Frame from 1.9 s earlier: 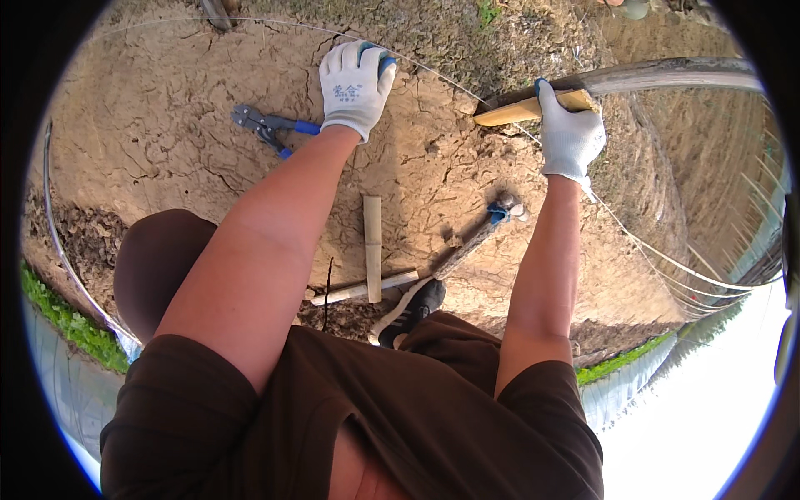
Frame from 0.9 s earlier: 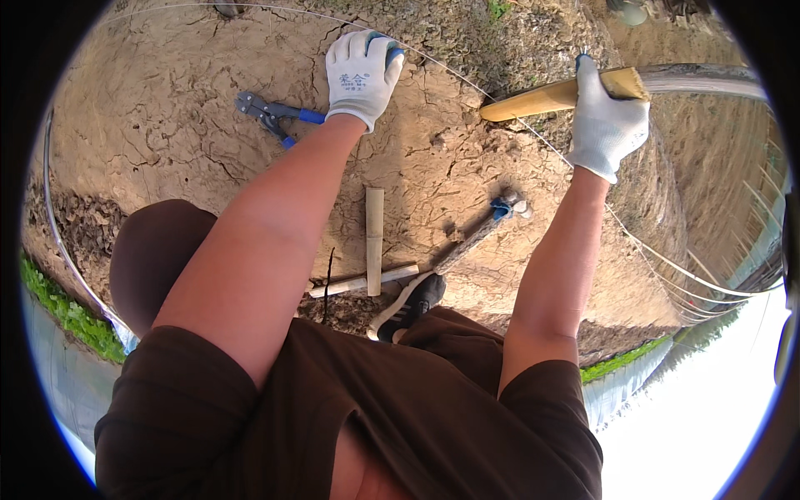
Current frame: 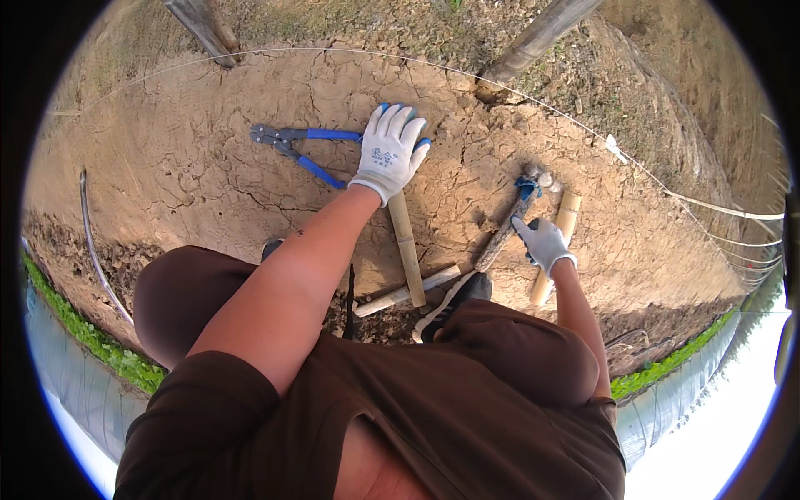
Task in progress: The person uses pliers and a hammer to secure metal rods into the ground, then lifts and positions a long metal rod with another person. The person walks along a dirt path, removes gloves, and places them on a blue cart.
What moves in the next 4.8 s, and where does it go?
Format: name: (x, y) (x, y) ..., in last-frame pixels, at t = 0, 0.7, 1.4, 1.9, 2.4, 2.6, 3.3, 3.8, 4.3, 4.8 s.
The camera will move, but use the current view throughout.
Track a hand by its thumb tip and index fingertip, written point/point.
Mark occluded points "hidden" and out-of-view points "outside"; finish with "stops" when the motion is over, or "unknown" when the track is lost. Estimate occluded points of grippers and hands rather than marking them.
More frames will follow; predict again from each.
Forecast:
long dark bamboo pole: (92, 247) (92, 247) (92, 247) (92, 247) (92, 247) (92, 247) (133, 288) (147, 284) (53, 211) hidden
left hand: (426, 143)/(423, 119) (429, 155)/(426, 132) (248, 394)/(236, 385) (342, 499)/(340, 489) (279, 497)/(289, 489) (241, 473)/(254, 466) (108, 263)/(102, 269) (68, 316)/(56, 303) unknown
right hand: (512, 224)/(533, 230) (502, 222)/(523, 227) (512, 326)/(518, 331) (579, 442)/(584, 443) (491, 433)/(521, 426) (359, 416)/(430, 404) (336, 113)/(408, 115) (60, 235)/(67, 230) unknown

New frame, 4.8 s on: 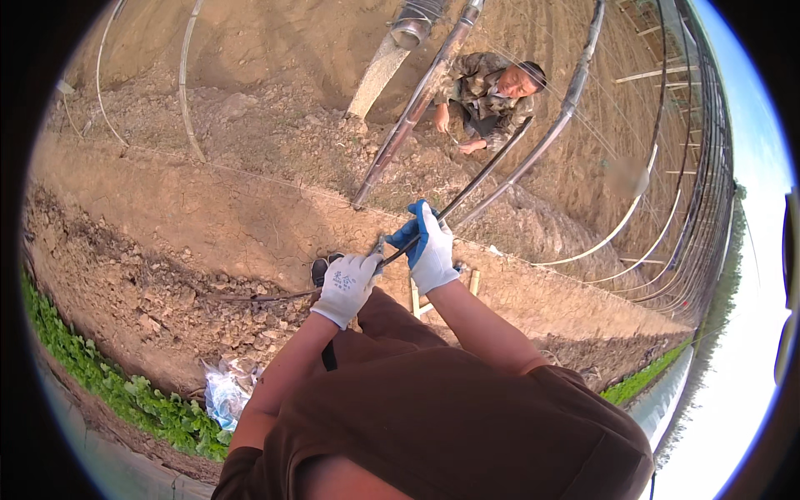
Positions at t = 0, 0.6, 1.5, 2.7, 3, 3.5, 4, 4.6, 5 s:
long dark bamboo pole: (390, 259) (549, 301) (513, 291) (524, 265) (521, 249) (509, 226) (498, 216) (540, 178) (556, 162)
left hand: (374, 280)/(378, 257) (431, 274)/(397, 282) (485, 276)/(480, 281) (442, 262)/(431, 262) (459, 247)/(454, 258) (453, 238)/(462, 237) (443, 239)/(451, 241) (486, 219)/(474, 215) (542, 184)/(535, 176)
right hand: (423, 204)/(412, 209) (657, 281)/(645, 275) (539, 291)/(541, 273) (555, 265)/(549, 259) (545, 247)/(538, 241) (525, 217)/(520, 212) (511, 210)/(509, 208) (557, 176)/(562, 167) (581, 113)/(583, 120)

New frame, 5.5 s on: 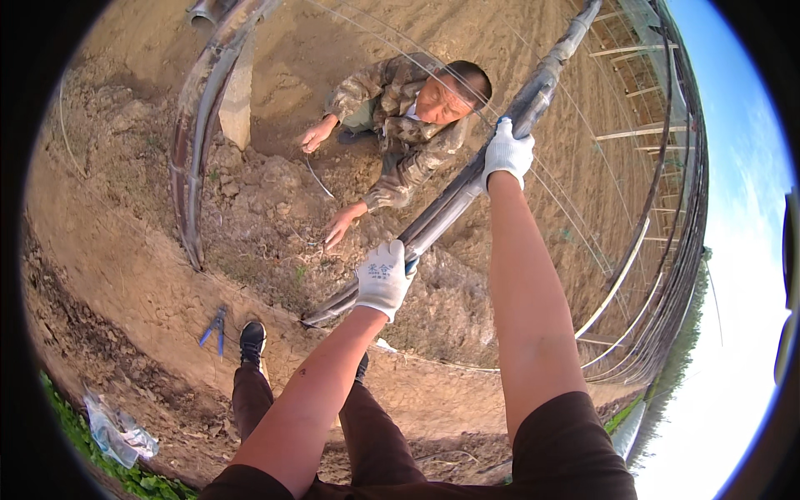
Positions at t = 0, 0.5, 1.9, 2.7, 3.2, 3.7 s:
long dark bamboo pole: (440, 222) (428, 238) (426, 219) (426, 226) (386, 263) (378, 290)
left hand: (411, 263)/(395, 251) (362, 275)/(335, 259) (395, 267)/(395, 265) (394, 265)/(396, 267) (401, 218)/(397, 218) (441, 218)/(432, 226)
right hand: (501, 115)/(520, 132) (492, 114)/(507, 128) (474, 133)/(487, 140) (475, 129)/(480, 141) (474, 122)/(488, 127) (476, 117)/(495, 125)

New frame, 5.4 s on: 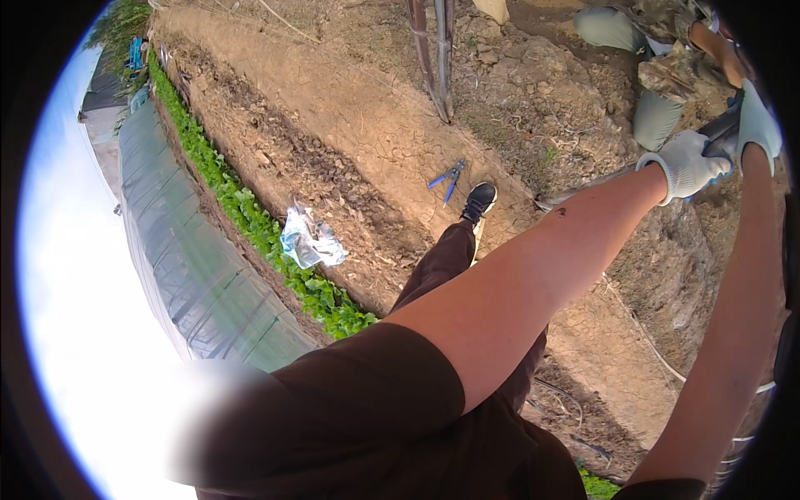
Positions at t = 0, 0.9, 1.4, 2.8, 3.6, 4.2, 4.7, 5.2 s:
long dark bamboo pole: (715, 140) (711, 133) (705, 125) (699, 135) (705, 132) (700, 127) (699, 129) (694, 128)
left hand: (723, 166)/(713, 172) (720, 165)/(708, 172) (717, 163)/(708, 167) (708, 159)/(697, 165) (707, 160)/(700, 167) (706, 161)/(698, 165) (700, 161)/(695, 166) (701, 156)/(696, 163)

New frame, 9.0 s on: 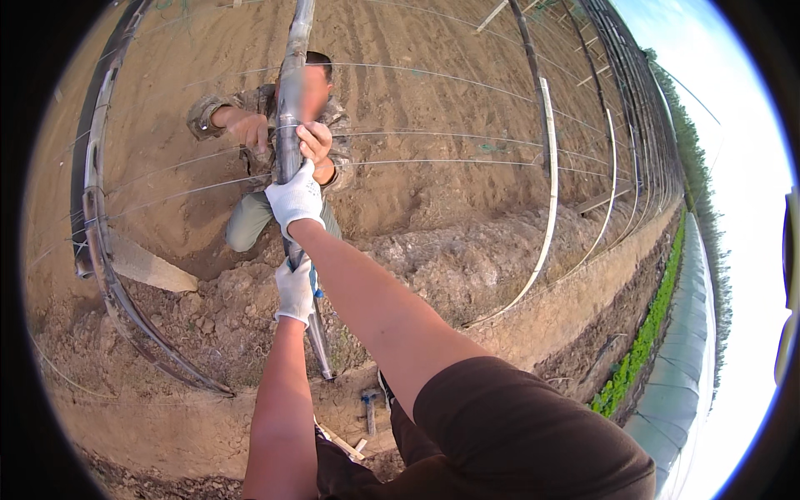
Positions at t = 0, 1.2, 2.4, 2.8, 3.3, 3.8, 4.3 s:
long dark bamboo pole: (294, 252) (298, 249) (299, 248) (302, 246) (310, 239) stops

